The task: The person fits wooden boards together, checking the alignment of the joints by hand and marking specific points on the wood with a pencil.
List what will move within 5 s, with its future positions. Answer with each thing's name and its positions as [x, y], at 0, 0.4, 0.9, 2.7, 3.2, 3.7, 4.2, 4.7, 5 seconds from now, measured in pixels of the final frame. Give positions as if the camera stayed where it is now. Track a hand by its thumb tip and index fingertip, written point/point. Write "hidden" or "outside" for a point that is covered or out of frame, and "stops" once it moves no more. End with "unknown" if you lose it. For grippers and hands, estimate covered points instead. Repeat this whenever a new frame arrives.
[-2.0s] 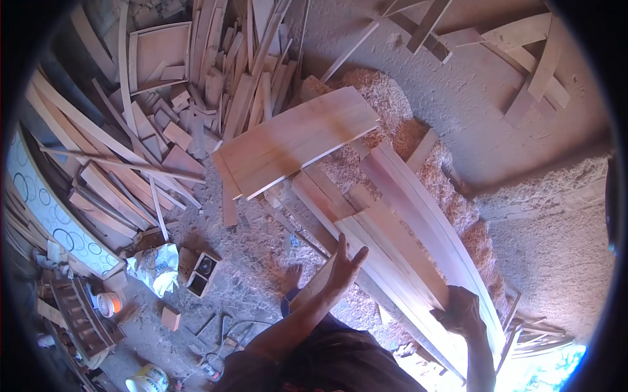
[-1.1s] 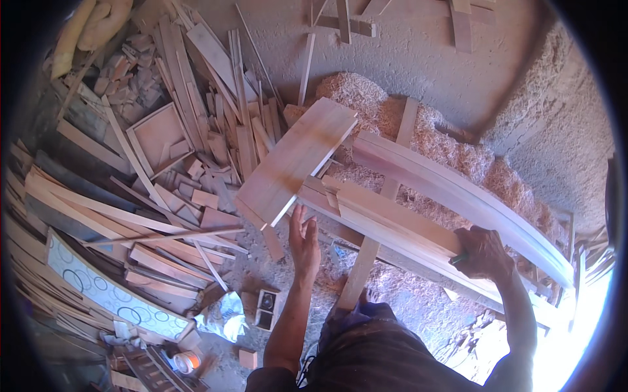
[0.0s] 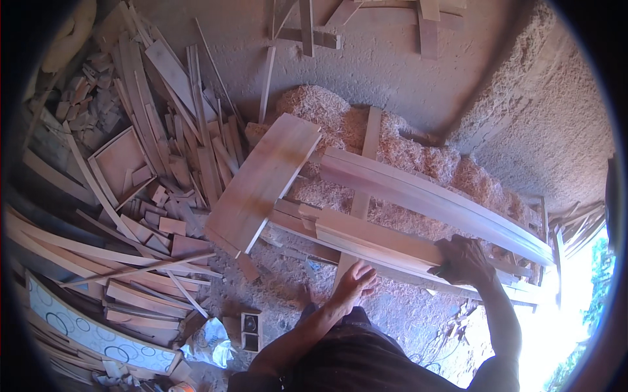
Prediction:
wide wooden board with a tenon: [391, 245] [366, 229] [261, 148] [271, 205] [275, 206] [285, 208] [295, 212] stops
green pencil: [439, 268] [437, 263] [338, 231] [342, 246] stops
left hand: [373, 270]/[363, 260] [348, 258]/[352, 256] [192, 197]/[188, 179] [252, 210]/[244, 185] [252, 210]/[246, 186] [278, 220]/[284, 197] [287, 223]/[299, 202] [286, 224]/[311, 196] [288, 224]/[312, 197]
right hand: [434, 267]/[442, 249] [419, 271]/[430, 245] [308, 225]/[314, 210] [336, 248]/[349, 238] stops

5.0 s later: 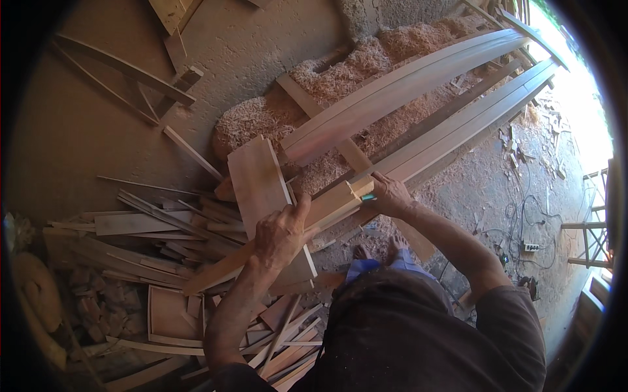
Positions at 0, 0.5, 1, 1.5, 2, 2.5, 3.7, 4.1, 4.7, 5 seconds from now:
green pencil: [368, 198] [368, 199] [368, 199] [368, 200] [367, 201] [367, 201] [395, 187] [396, 200] [397, 216] [398, 210]
left hand: [315, 231]/[306, 195] [315, 232]/[305, 199] [315, 233]/[305, 200] [315, 231]/[304, 203] [315, 233]/[304, 204] [315, 234]/[303, 208] stops
right hand: [364, 206]/[365, 184] [364, 206]/[366, 184] [364, 207]/[367, 184] [365, 207]/[371, 186] [364, 207]/[369, 186] [365, 207]/[369, 187] [383, 193]/[379, 173] [387, 209]/[387, 202] [381, 216]/[376, 209] [384, 213]/[379, 206]

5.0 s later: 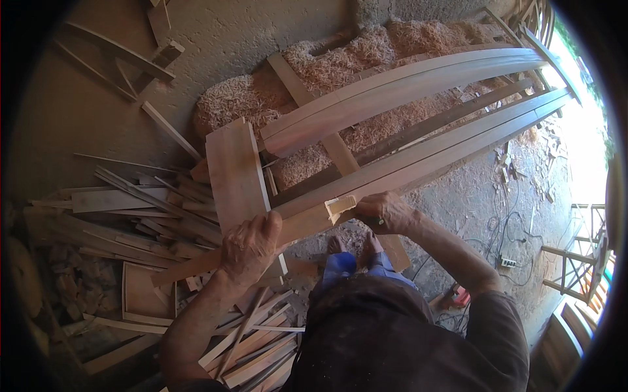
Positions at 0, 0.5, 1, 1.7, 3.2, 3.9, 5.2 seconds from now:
wide wooden board with a tenon: [287, 229] [286, 231] [272, 232] [271, 230] [280, 231] [274, 223] [234, 240]
green pencil: [379, 220] [388, 205] [370, 180] [364, 191] [366, 181] [366, 175] [378, 176]
left hand: [284, 245]/[272, 217] [281, 247]/[272, 218] [267, 248]/[269, 229] [270, 250]/[272, 233] [283, 244]/[268, 219] [278, 239]/[264, 216] [295, 230]/[280, 207]
right hand: [363, 221]/[359, 213] [374, 205]/[371, 201] [359, 190]/[358, 186] [358, 199]/[355, 196] [360, 186]/[351, 182] [358, 176]/[350, 173] [367, 173]/[361, 171]

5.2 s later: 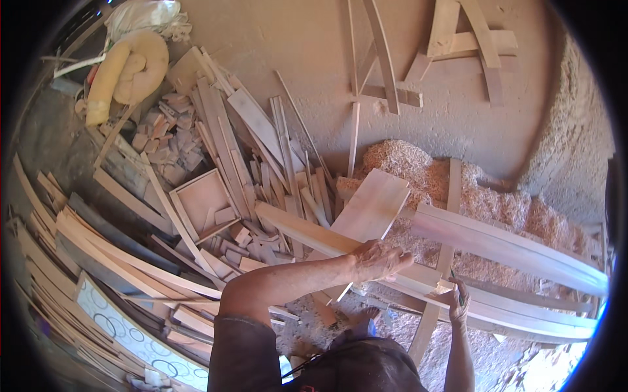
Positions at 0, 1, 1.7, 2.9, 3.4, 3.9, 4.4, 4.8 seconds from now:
wide wooden board with a tenon: [343, 248] [367, 257] [353, 263] [357, 207] [449, 238] [436, 290] [446, 291] [444, 291]
green pencil: [456, 294] [450, 280] [450, 281] [406, 297] [417, 235] [486, 280] [495, 281] [499, 279]
left hand: [390, 279]/[401, 258] [375, 248]/[368, 221] [296, 246]/[315, 245] [357, 185]/[374, 181] [451, 217]/[455, 232] [369, 246]/[381, 244] [380, 277]/[390, 270] [381, 283]/[392, 271]
right hand: [454, 286]/[449, 283] [423, 292]/[442, 273] [422, 293]/[439, 273] [387, 331]/[398, 303] [428, 259]/[425, 251] [470, 305]/[476, 289] [484, 303]/[487, 286] [488, 300]/[489, 282]

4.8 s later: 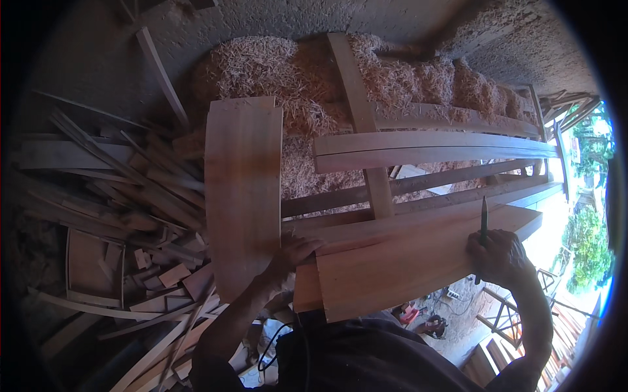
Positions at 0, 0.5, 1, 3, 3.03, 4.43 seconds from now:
wide wooden board with a tenon: [412, 263] [410, 265] [411, 268] [412, 253] [412, 252] [436, 258]
green pencil: [483, 235] [483, 237] [483, 240] [434, 242] [433, 237] [467, 234]
left hand: [319, 268]/[321, 243] [319, 271]/[320, 244] [317, 272]/[320, 244] [317, 256]/[322, 232] [317, 256]/[324, 232] [337, 257]/[348, 233]
right hand: [473, 260]/[473, 246] [475, 259]/[475, 251] [474, 264]/[474, 252] [409, 281]/[426, 267] [410, 278]/[425, 264] [454, 268]/[458, 256]

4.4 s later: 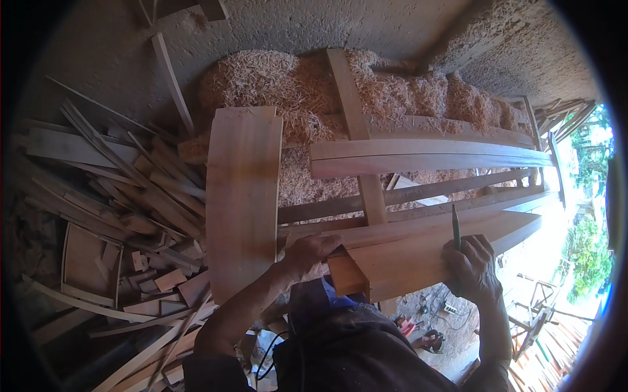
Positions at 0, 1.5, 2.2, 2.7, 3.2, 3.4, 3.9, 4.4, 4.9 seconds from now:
wide wooden board with a tenon: [427, 260] [437, 240] [440, 238] [441, 240] [449, 241] [409, 237] [434, 261] [435, 266] [435, 267]
green pencil: [456, 233] [361, 283] hidden hidden [346, 322] [382, 280] [339, 245] hidden hidden
left hand: [330, 261]/[342, 238] [330, 258]/[346, 237] [329, 258]/[343, 231] [330, 256]/[343, 231] [334, 257]/[345, 234] [334, 253]/[344, 234] [334, 262]/[333, 248] [334, 263]/[336, 250] [333, 261]/[338, 250]
right hand: [445, 268]/[447, 254] [370, 298]/[368, 288] [348, 280]/[348, 268] [344, 287]/[347, 272] [363, 340]/[364, 331] [383, 292]/[379, 279] [346, 251]/[350, 244] [338, 254]/[347, 250] [342, 255]/[348, 250]

